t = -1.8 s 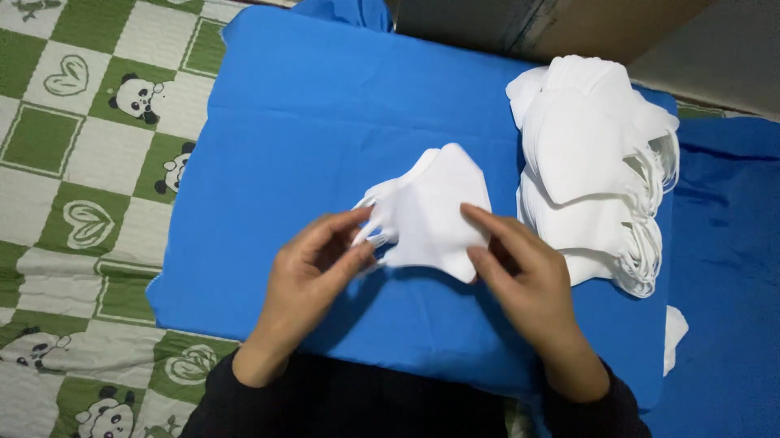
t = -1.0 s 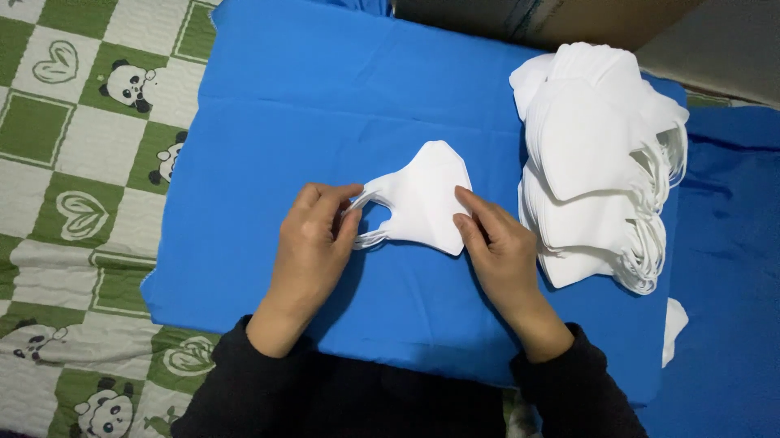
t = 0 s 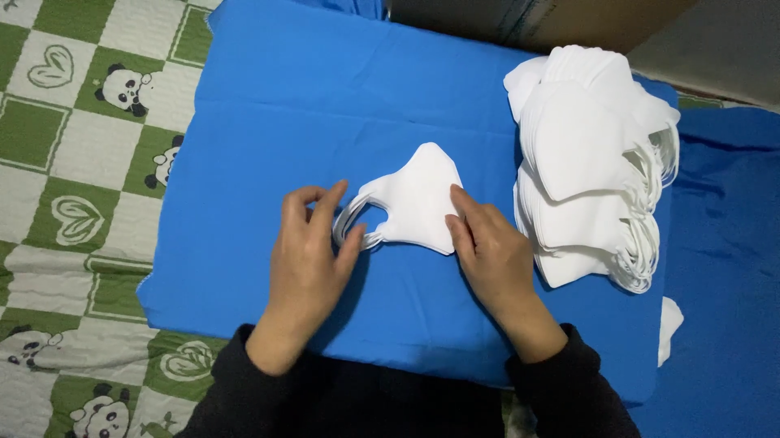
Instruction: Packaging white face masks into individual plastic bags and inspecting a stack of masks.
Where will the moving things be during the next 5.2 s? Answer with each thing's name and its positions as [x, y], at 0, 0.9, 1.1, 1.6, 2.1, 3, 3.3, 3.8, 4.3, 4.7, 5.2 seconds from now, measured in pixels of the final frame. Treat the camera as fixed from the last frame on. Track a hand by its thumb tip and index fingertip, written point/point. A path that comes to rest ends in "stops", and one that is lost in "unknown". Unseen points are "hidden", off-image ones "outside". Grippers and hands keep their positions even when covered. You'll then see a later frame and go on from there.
white folded face mask: [576, 141] [576, 141] [576, 141] [581, 127] [580, 132] [438, 196] [424, 194] [420, 199] stops
left hand: [357, 229]/[342, 184] [428, 321]/[436, 304] [428, 323]/[437, 304] [428, 321]/[436, 304] [427, 322]/[435, 304] [360, 215]/[359, 180] [355, 206]/[357, 180] [353, 216]/[353, 188] [360, 223]/[350, 185] [438, 328]/[445, 309] [435, 325]/[445, 307]
right hand: [451, 214]/[453, 189] [531, 172]/[567, 126] [531, 175]/[569, 130] [546, 173]/[564, 139] [570, 170]/[574, 140] [472, 224]/[476, 178] [457, 221]/[456, 186] [455, 222]/[452, 190] [466, 224]/[467, 190] [533, 173]/[567, 128] [588, 164]/[588, 130]

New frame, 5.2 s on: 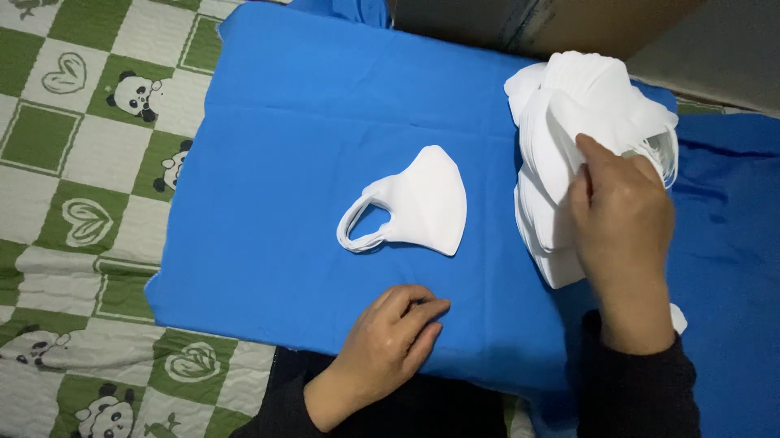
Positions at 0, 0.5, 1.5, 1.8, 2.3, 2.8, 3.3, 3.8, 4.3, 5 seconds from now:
white folded face mask: [580, 131] [511, 201] [429, 200] [428, 201] stops
white folded face mask: hidden [575, 142] [575, 142] [575, 142] [575, 142] [575, 142] [575, 142] [577, 134] [625, 148] [448, 226]
left hand: [438, 325]/[447, 307] [405, 295]/[403, 253] [358, 213]/[362, 188] [359, 218]/[362, 190] [354, 222]/[362, 196] [417, 316]/[424, 288] [435, 329]/[443, 312] [436, 331]/[445, 313] [429, 331]/[441, 313] [372, 245]/[380, 216]
right hand: [587, 169]/[586, 136] [557, 266]/[564, 198] [458, 225]/[460, 194] [457, 225]/[458, 196] [454, 226]/[454, 196] [507, 211]/[520, 174] [531, 181]/[549, 138] [561, 168]/[568, 142] [654, 201]/[672, 135] [475, 265]/[473, 213]

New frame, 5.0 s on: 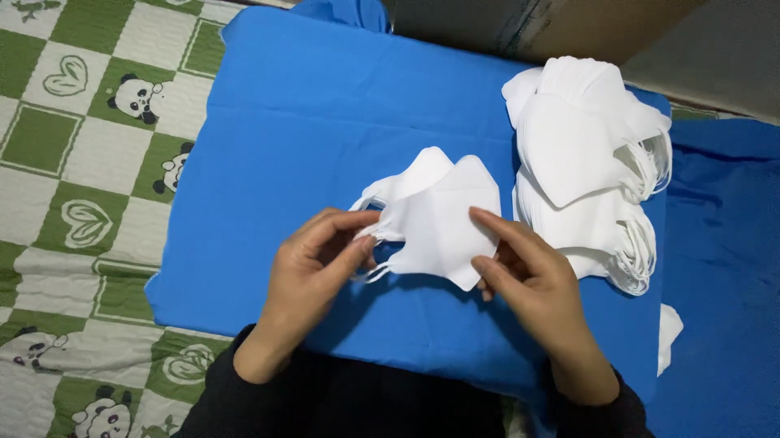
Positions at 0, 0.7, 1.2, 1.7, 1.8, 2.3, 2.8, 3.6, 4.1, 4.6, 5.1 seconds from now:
white folded face mask: [446, 226] [434, 200] [424, 201] [420, 204] [420, 204] [423, 204] [423, 204] [423, 204] [423, 204] hidden hidden
white folded face mask: [569, 150] [569, 150] [569, 150] [569, 150] [569, 150] [569, 150] [569, 150] [574, 158] [440, 230] [431, 203] [423, 204]
left hand: [371, 246]/[379, 217] [359, 207]/[365, 187] [354, 219]/[358, 192] [351, 220]/[359, 196] [351, 221]/[359, 197] [364, 234]/[355, 192] [438, 324]/[445, 305] [430, 320]/[438, 302] [372, 250]/[378, 226] [359, 201]/[364, 180] [360, 217]/[360, 190]
right hand: [474, 266]/[472, 214] [467, 210]/[465, 184] [459, 209]/[456, 185] [455, 212]/[452, 193] [457, 211]/[452, 192] [517, 187]/[525, 158] [539, 180]/[556, 147] [605, 221]/[619, 158] [476, 268]/[473, 214] [463, 219]/[462, 192] [458, 217]/[453, 193]

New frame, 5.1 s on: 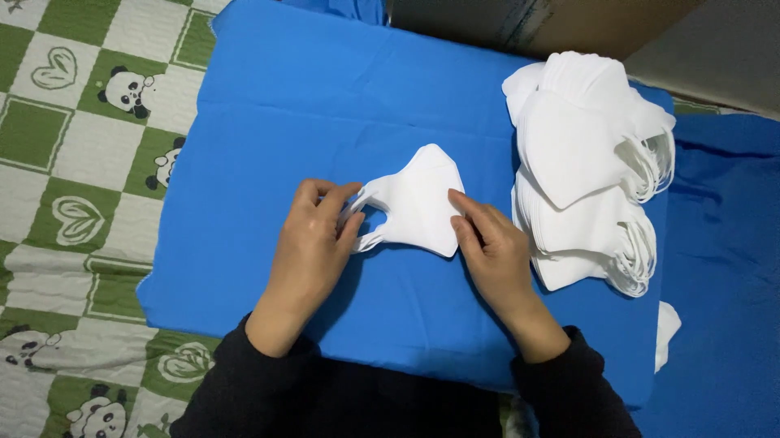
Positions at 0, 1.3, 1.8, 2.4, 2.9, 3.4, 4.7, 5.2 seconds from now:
white folded face mask: [572, 148] [572, 148] [576, 131] [515, 212] [442, 201] [425, 203] stops
left hand: [357, 216]/[356, 188] [432, 325]/[438, 303] [432, 325]/[440, 306] [401, 304]/[402, 270] [361, 213]/[361, 182] [357, 212]/[362, 188] [416, 320]/[424, 288] [435, 330]/[444, 307]
right hand: [457, 216]/[451, 191] [536, 183]/[552, 140] [570, 169]/[575, 114] [556, 259]/[579, 212] [481, 221]/[498, 168] [457, 218]/[461, 185] [532, 184]/[556, 141] [534, 181]/[562, 143]

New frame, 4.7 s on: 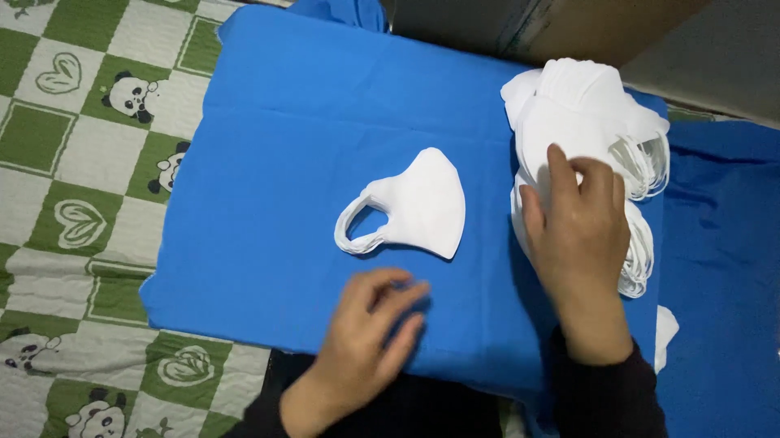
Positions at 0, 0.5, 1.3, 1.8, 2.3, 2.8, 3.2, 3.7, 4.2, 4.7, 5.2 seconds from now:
white folded face mask: [569, 139] [568, 137] [578, 139] [439, 279] [433, 202] [423, 206] [417, 208] [417, 208] [424, 208] stops
white folded face mask: hidden hidden [559, 147] [559, 147] [559, 147] [559, 147] [559, 147] [559, 147] [559, 147] [565, 134] [530, 196]
left hand: [418, 320]/[426, 288] [437, 330]/[445, 307] [436, 327]/[444, 307] [388, 293]/[396, 251] [363, 208]/[371, 188] [354, 216]/[359, 191] [353, 223]/[358, 196] [359, 225]/[346, 186] [439, 340]/[449, 321] [440, 338]/[450, 316] [404, 307]/[402, 263]
right hand: [531, 187]/[554, 145] [533, 184]/[559, 147] [615, 170]/[618, 151] [487, 283]/[480, 267] [467, 215]/[478, 174] [457, 216]/[457, 189] [453, 217]/[448, 194] [456, 215]/[447, 195] [516, 181]/[534, 140] [559, 165]/[566, 132] [554, 262]/[567, 211]

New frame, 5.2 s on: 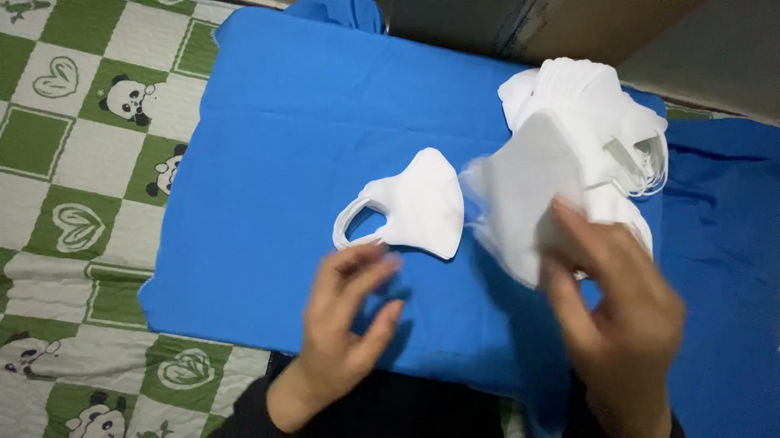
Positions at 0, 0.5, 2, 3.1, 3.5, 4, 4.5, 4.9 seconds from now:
white folded face mask: [526, 195] [444, 205] [420, 206] [420, 206] [420, 206] [420, 206] hidden hidden
white folded face mask: [579, 136] [579, 136] [579, 136] [567, 135] [545, 214] [444, 218] [427, 200] [421, 203]
left hand: [402, 306]/[400, 262] [366, 234]/[370, 205] [361, 219]/[345, 179] [438, 330]/[446, 311] [420, 322]/[421, 287] [365, 239]/[359, 195] [353, 203]/[360, 180] [352, 219]/[357, 192]
right hand: [552, 261]/[564, 209] [473, 238]/[480, 193] [459, 213]/[449, 192] [580, 159]/[586, 150] [601, 258]/[604, 248] [480, 239]/[497, 191] [456, 222]/[458, 193] [451, 227]/[446, 202]

